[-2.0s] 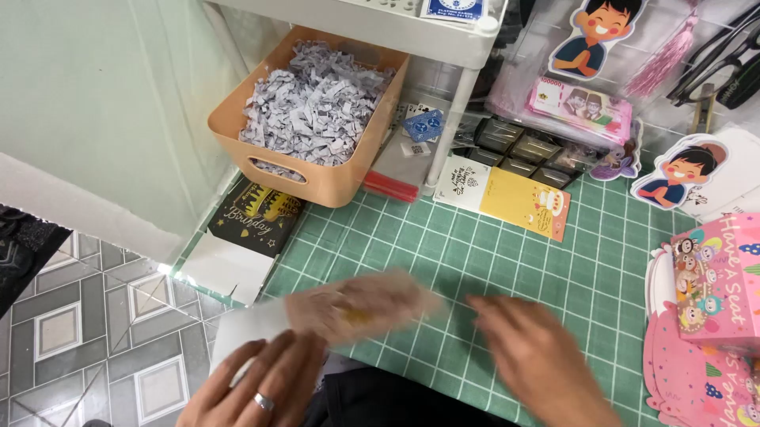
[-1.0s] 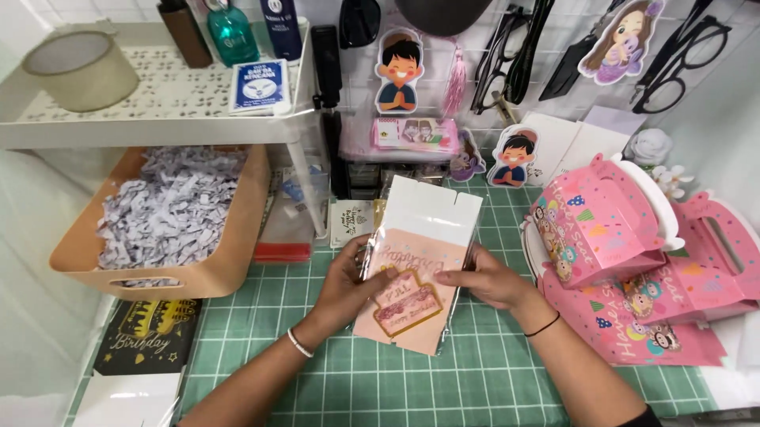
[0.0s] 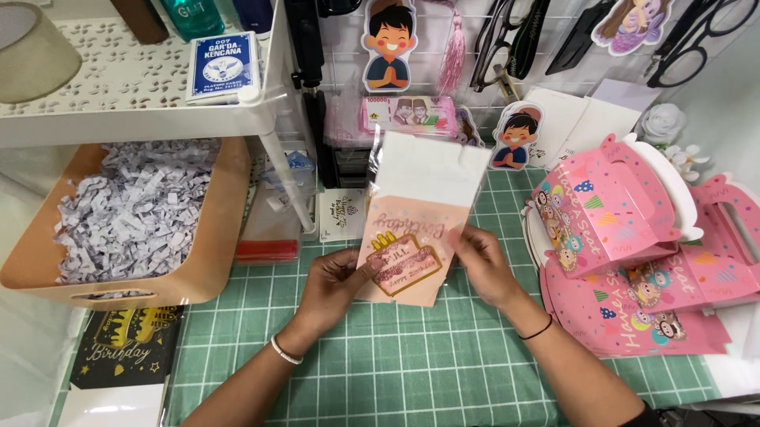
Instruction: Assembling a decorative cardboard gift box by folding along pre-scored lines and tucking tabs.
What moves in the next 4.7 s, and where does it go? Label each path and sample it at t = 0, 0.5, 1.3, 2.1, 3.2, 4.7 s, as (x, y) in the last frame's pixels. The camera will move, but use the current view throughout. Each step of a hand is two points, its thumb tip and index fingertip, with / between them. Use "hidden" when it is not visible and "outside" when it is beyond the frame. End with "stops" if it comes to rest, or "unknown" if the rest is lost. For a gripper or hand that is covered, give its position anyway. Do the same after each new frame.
flat pink and white Happy Birthday box: (420, 218) (399, 250) (439, 235) (393, 282) (419, 282) (442, 250)
clear plastic sleeve: (420, 218) (398, 250) (429, 242) (377, 291) (381, 299) (376, 282)
cake-shaped PULL topper: (403, 263) (398, 292) (378, 259) hidden (384, 306) (370, 295)
left hand: (378, 262)/(376, 273) (360, 249)/(365, 260) (396, 292)/(359, 228) (408, 351)/(383, 245) (402, 363)/(396, 254) (387, 338)/(376, 238)
right hand: (438, 222)/(438, 250) (413, 287)/(423, 279) (489, 224)/(503, 204) (477, 269)/(456, 259) (475, 256)/(482, 272) (465, 252)/(473, 227)

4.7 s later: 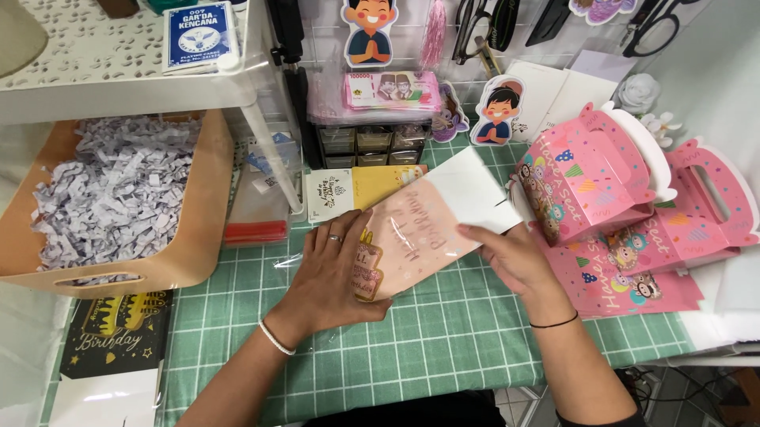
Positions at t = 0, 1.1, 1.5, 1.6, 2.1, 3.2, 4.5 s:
flat pink and white Happy Birthday box: (433, 223) (457, 269) (454, 275) stops
clear plastic sleeve: (370, 255) (362, 256) (372, 264) (373, 265) (369, 267) (393, 243) (410, 251)
cake-shaped PULL topper: (365, 268) (354, 270) (360, 285) (361, 285) (359, 287) (370, 247) (399, 249)
left hand: (383, 309)/(369, 212) (383, 316)/(363, 206) (392, 325)/(379, 218) (393, 326)/(382, 222) (393, 327)/(381, 223) (362, 256)/(334, 196) (348, 231)/(360, 237)
right hand: (457, 222)/(464, 199) (466, 236)/(499, 198) (457, 236)/(439, 229) (456, 232)/(430, 233) (441, 252)/(436, 233) (486, 228)/(449, 233) (542, 302)/(441, 258)

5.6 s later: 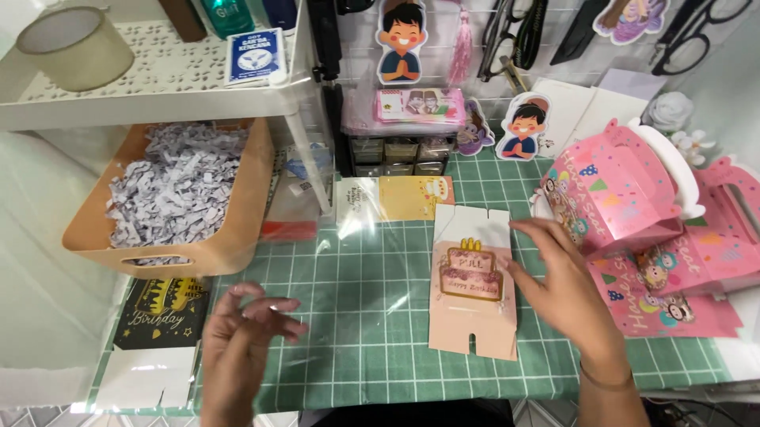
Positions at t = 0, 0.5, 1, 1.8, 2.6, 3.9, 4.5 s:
clear plastic sleeve: (332, 267) (402, 301) (393, 325) (388, 316) (389, 296) (381, 319) (377, 337)
left hand: (267, 311)/(264, 298) (326, 336)/(330, 303) (349, 323)/(350, 314) (344, 308)/(347, 296) (339, 317)/(345, 315) (343, 302)/(336, 286) (341, 352)/(336, 345)
right hand: (509, 261)/(510, 227) (447, 323)/(439, 310) (442, 305)/(430, 306) (439, 304)/(433, 297) (452, 296)/(461, 272) (430, 295)/(432, 266) (419, 302)/(424, 275)

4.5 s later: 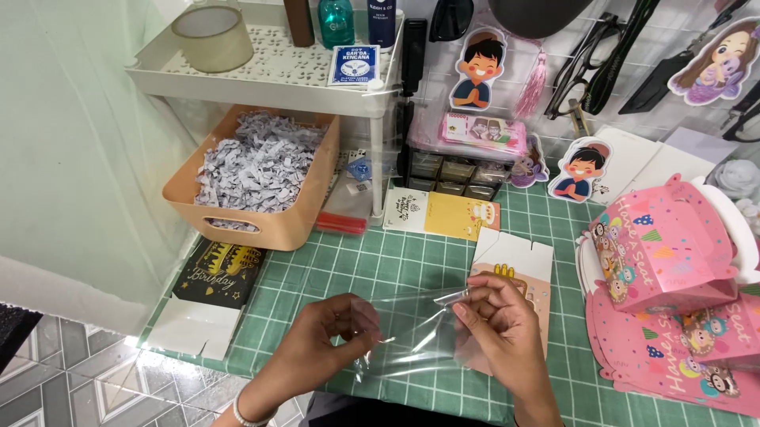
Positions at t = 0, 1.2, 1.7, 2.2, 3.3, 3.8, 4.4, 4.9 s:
clear plastic sleeve: (413, 332) (397, 319) (344, 269) hidden (226, 51) (226, 51) hidden hidden
roll of clear packing tape: (214, 38) (216, 36) (42, 4) outside outside (249, 14) (248, 31) (243, 35)
left hand: (379, 336)/(376, 329) (204, 62)/(210, 40) (54, 44)/(24, 3) outside outside (248, 31)/(245, 10) (253, 37)/(244, 14) outside
right hand: (458, 310)/(466, 285) (460, 337)/(458, 326) (419, 272)/(423, 264) (170, 30)/(164, 45) (263, 313)/(249, 312) (333, 313)/(314, 316) (353, 365)/(342, 345) (484, 308)/(473, 284)

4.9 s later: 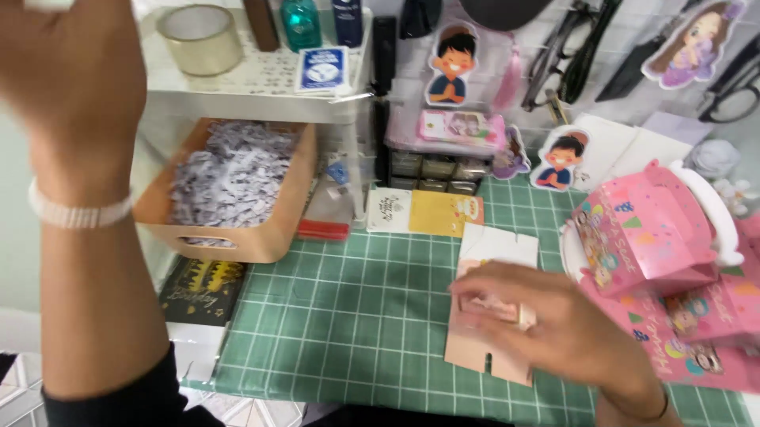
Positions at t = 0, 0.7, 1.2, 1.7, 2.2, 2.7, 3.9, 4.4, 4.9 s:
flat pink and white Happy Birthday box: (493, 302) (499, 296) (496, 270) (491, 253) (501, 243) (523, 234) (522, 238) (504, 247) (475, 260)
cake-shaped PULL topper: (494, 306) (489, 292) (483, 276) (467, 274) (464, 283) (447, 276) (321, 307) (305, 305) (282, 300)
left hand: outside (465, 299)/(458, 266) (454, 286)/(448, 259) (449, 275)/(446, 259) (450, 277)/(444, 257) (435, 264)/(442, 244) (305, 290)/(320, 267) (318, 313)/(314, 291) (448, 289)/(408, 230)
right hand: (469, 319)/(457, 295) (517, 286)/(545, 256) (520, 265)/(522, 239) (516, 242)/(514, 222) (529, 236)/(533, 220) (546, 234)/(554, 218) (553, 236)/(563, 218) (534, 240)/(542, 222) (499, 249)/(507, 223)

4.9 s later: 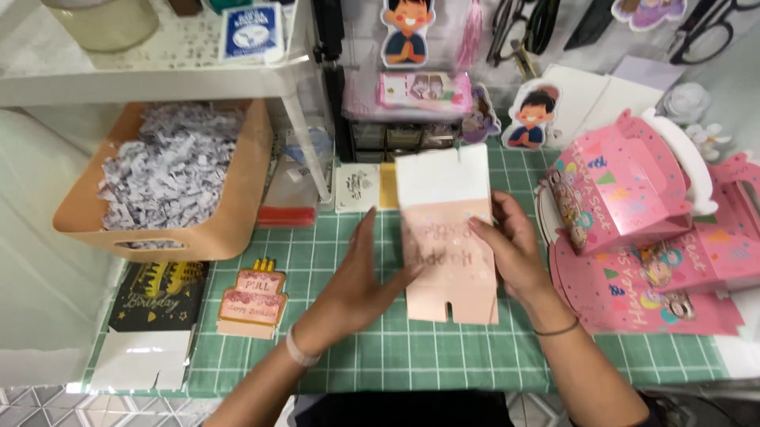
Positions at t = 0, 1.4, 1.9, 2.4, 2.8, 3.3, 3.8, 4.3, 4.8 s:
flat pink and white Happy Birthday box: (448, 235) (386, 220) (422, 213) (431, 188) (433, 191) (441, 189) (452, 205) (493, 200) (436, 220)
left hand: (420, 270)/(374, 209) (391, 213)/(413, 193) (395, 203)/(379, 154) (359, 197)/(381, 195) (372, 207)/(369, 194) (379, 201)/(375, 194) (380, 206)/(388, 180) (334, 183)/(366, 229) (389, 212)/(384, 204)
right hand: (472, 220)/(479, 191) (414, 229)/(438, 185) (439, 253)/(414, 222) (494, 214)/(487, 195) (493, 215)/(487, 192) (516, 203)/(503, 188) (582, 203)/(569, 171) (590, 222)/(616, 239) (496, 224)/(506, 224)

